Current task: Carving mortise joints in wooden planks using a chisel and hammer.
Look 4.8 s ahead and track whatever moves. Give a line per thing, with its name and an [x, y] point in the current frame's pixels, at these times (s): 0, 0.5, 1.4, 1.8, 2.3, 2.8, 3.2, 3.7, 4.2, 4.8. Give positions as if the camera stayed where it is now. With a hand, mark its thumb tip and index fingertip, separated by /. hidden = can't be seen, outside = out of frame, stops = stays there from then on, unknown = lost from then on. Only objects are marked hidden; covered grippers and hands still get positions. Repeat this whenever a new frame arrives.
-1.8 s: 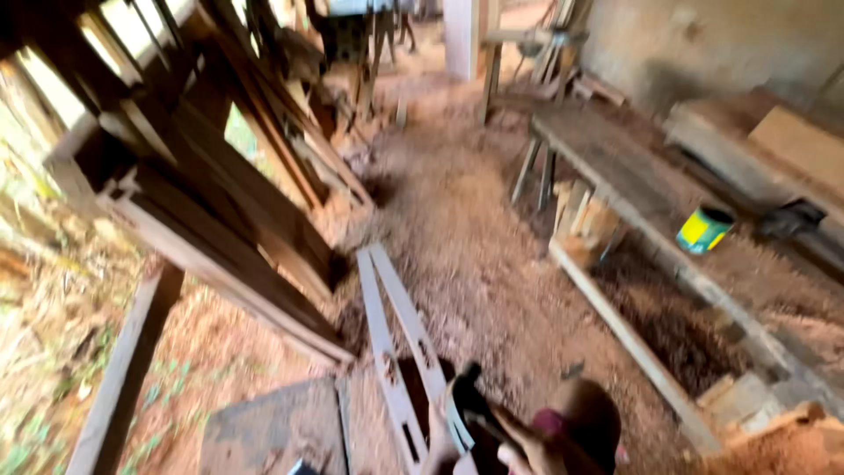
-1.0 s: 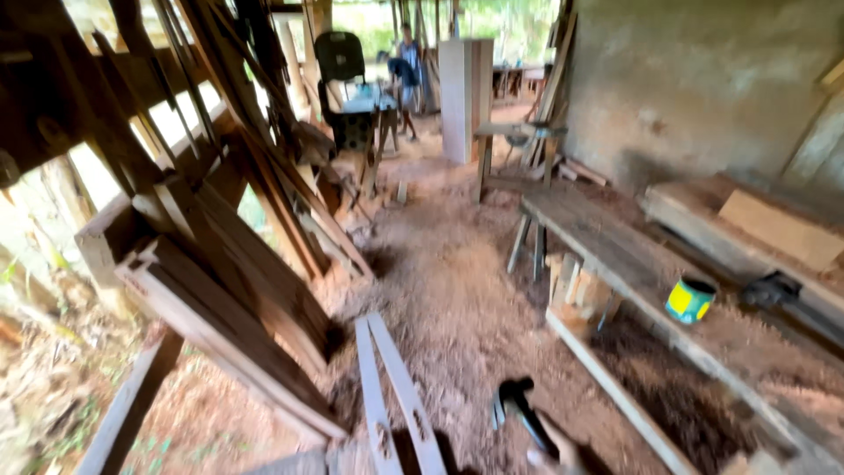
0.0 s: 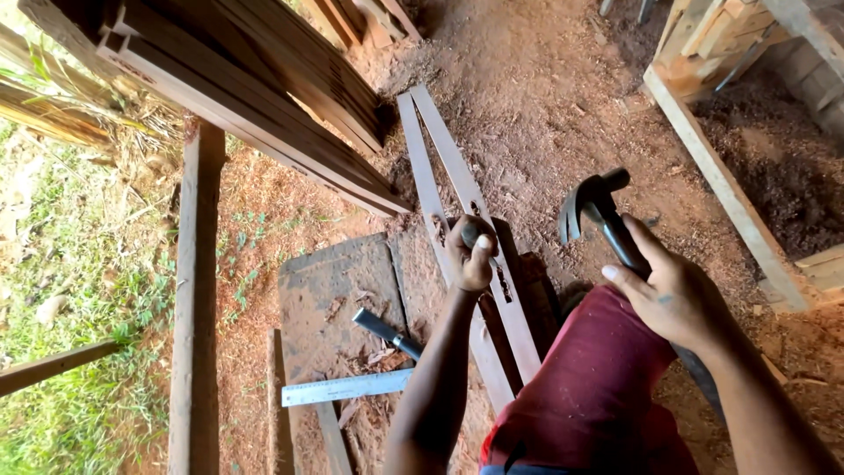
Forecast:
black claw hammer: [633, 259] [620, 267] [616, 272] [612, 274] [624, 273] [645, 277] [640, 278] [653, 271] [653, 276] [668, 273]
narrow chisel with wooden handle: [472, 237] [474, 251] [489, 259] [490, 251] [459, 225] [475, 220] [490, 223] [482, 205] [494, 203] [539, 189]
left hand: [489, 237]/[490, 241] [491, 248]/[491, 235] [500, 267]/[507, 247] [501, 258]/[506, 246] [460, 227]/[478, 225] [478, 224]/[490, 232] [492, 224]/[502, 233] [473, 178]/[490, 188] [493, 173]/[505, 183] [558, 179]/[561, 184]
right hand: [613, 266]/[610, 215] [605, 278]/[627, 220] [597, 283]/[603, 240] [592, 287]/[604, 234] [609, 290]/[629, 229] [620, 291]/[634, 228] [616, 291]/[633, 234] [627, 288]/[637, 227] [632, 296]/[639, 231] [643, 290]/[660, 231]

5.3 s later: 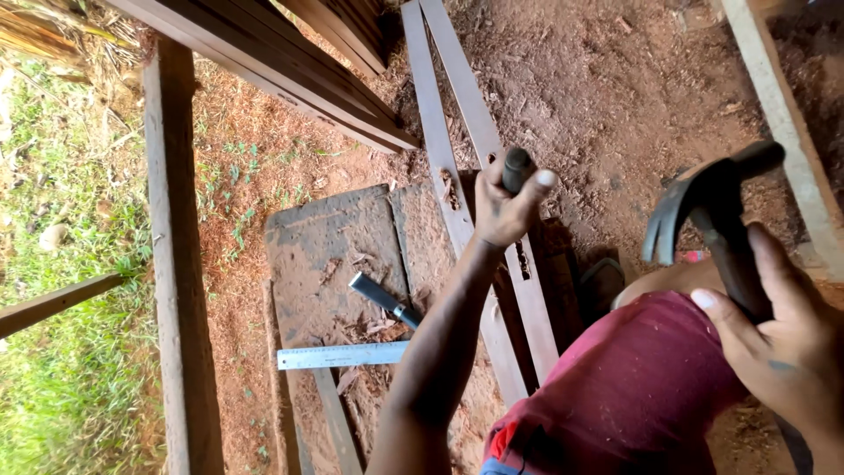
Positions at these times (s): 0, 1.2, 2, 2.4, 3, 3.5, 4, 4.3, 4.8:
black claw hammer: [741, 277] [661, 208] [669, 224] [662, 215] [659, 223] [731, 244] [815, 271] [796, 373] [837, 307]
narrow chisel with wooden handle: [517, 172] [520, 209] [481, 211] [467, 182] [450, 145] [454, 192] [611, 261] [605, 244] [604, 231]
left hand: [550, 180]/[530, 192] [549, 209]/[533, 214] [511, 208]/[503, 203] [525, 255]/[527, 249] [457, 127]/[469, 137] [474, 208]/[472, 182] [667, 278]/[639, 246] [665, 261]/[647, 226] [660, 238]/[629, 219]
right hand: [707, 297]/[748, 227] [679, 249]/[695, 238] [647, 243]/[678, 188] [639, 244]/[663, 186] [640, 246]/[680, 192] [697, 256]/[738, 192] [766, 281]/[810, 227] outside/[837, 306] [804, 319]/[781, 319]

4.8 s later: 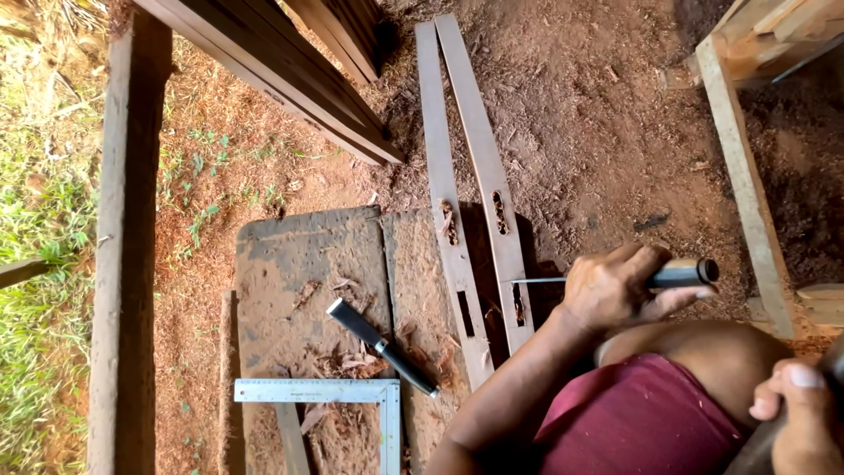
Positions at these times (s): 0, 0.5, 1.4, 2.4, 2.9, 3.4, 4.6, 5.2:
black claw hammer: [831, 369] [737, 365] [570, 330] [702, 358] [683, 353] [684, 352] [639, 383] [630, 310]
narrow chisel with wooden handle: [630, 277] [598, 287] hidden [479, 346] [467, 329] [461, 326] hidden hidden
left hand: [696, 292]/[655, 267] [645, 298]/[642, 273] [551, 269]/[537, 256] [437, 251]/[445, 256] [434, 256]/[441, 265] [424, 254]/[427, 266] [521, 255]/[504, 261] [530, 229]/[517, 245]
right hand: [800, 379]/[774, 376] [806, 417]/[820, 388] [584, 355]/[590, 302] [665, 359]/[698, 309] [651, 367]/[691, 307] [652, 372]/[694, 311] [632, 409]/[659, 398] [633, 350]/[642, 338]

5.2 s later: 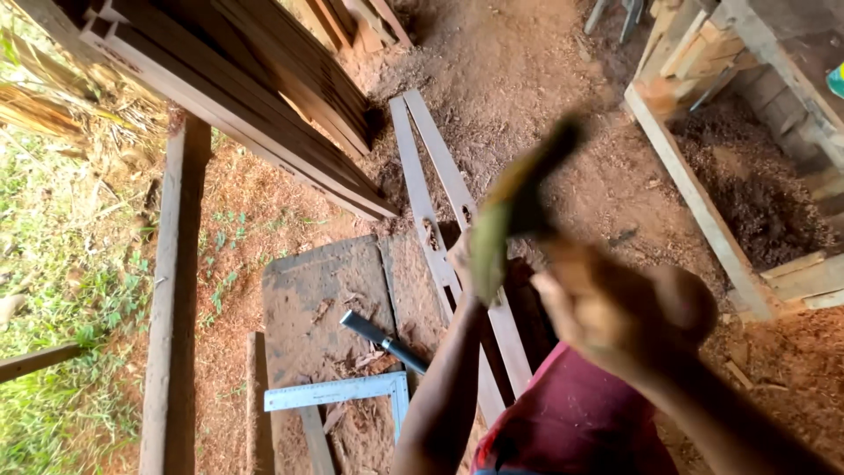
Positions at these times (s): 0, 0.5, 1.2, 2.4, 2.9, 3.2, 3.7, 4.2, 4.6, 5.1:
black claw hammer: [547, 244] [507, 281] [617, 260] [592, 254] [599, 262] [609, 261] stops
narrow chisel with wooden handle: hidden hidden [449, 256] [405, 292] stops
wide chisel with black handle: [386, 343] [386, 343] [386, 343] [397, 340] [324, 305] [483, 239] [509, 244] [504, 251] [505, 248] [500, 237]
left hand: [501, 231]/[494, 246] [498, 257]/[493, 257] [462, 246]/[459, 258] [408, 366]/[424, 341] [363, 265]/[317, 260] [499, 238]/[492, 218] [529, 244]/[517, 243] [523, 252]/[517, 249] [522, 252]/[521, 243] [520, 246]/[508, 217]
right hand: [558, 274]/[556, 259] [528, 299]/[506, 251] [604, 269]/[615, 219] [584, 258]/[591, 221] [587, 271]/[600, 228] [597, 269]/[609, 225] [599, 269]/[613, 228] [599, 271]/[612, 230] stops

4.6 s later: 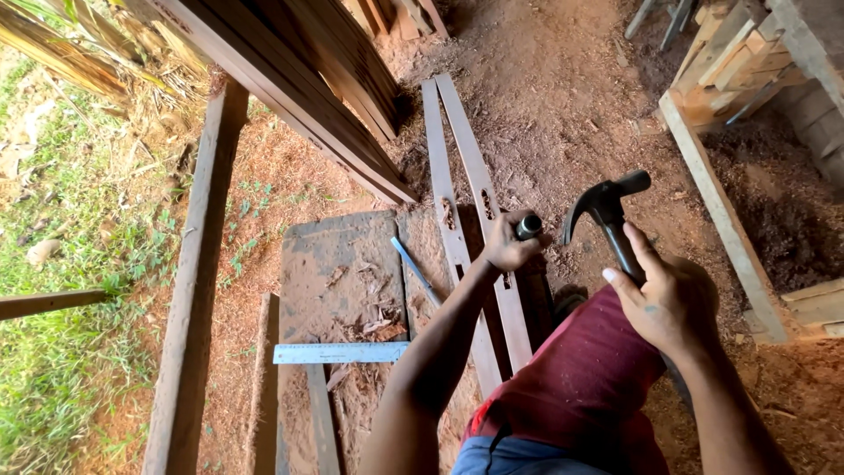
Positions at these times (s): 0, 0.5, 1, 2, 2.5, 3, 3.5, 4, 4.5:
wide chisel with black handle: [526, 230] [522, 222] [508, 210] [525, 223] [517, 217] [514, 205] [520, 222] [522, 226] [517, 218]
left hand: [540, 242]/[540, 233] [538, 237]/[530, 208] [530, 225]/[523, 226] [546, 243]/[545, 220] [538, 236]/[535, 226] [533, 222]/[527, 205] [537, 245]/[530, 236] [537, 246]/[537, 235] [527, 241]/[527, 233]

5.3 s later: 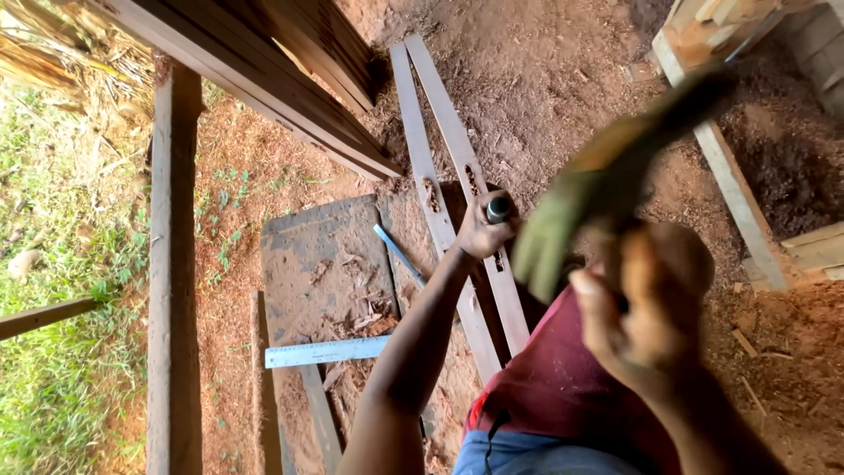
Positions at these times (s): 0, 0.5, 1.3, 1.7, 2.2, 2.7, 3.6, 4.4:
black claw hammer: [617, 257] [693, 261] [532, 266] [655, 247] [533, 271] [606, 289] [606, 270] [617, 265]
wide chisel with black handle: [497, 211] [500, 217] [492, 218] [488, 219] [492, 221] [497, 222] [515, 197] [530, 231]
left hand: [516, 230]/[512, 224] [525, 231]/[520, 227] [515, 224]/[517, 200] [506, 227]/[499, 224] [511, 222]/[517, 207] [519, 223]/[509, 225] [548, 202]/[536, 197] [547, 242]/[552, 231]
right hand: [577, 268]/[597, 224] [619, 266]/[668, 220] [537, 287]/[540, 233] [600, 305]/[639, 181] [550, 315]/[557, 267] [592, 326]/[597, 331] [583, 302]/[589, 303] [592, 288]/[595, 291]

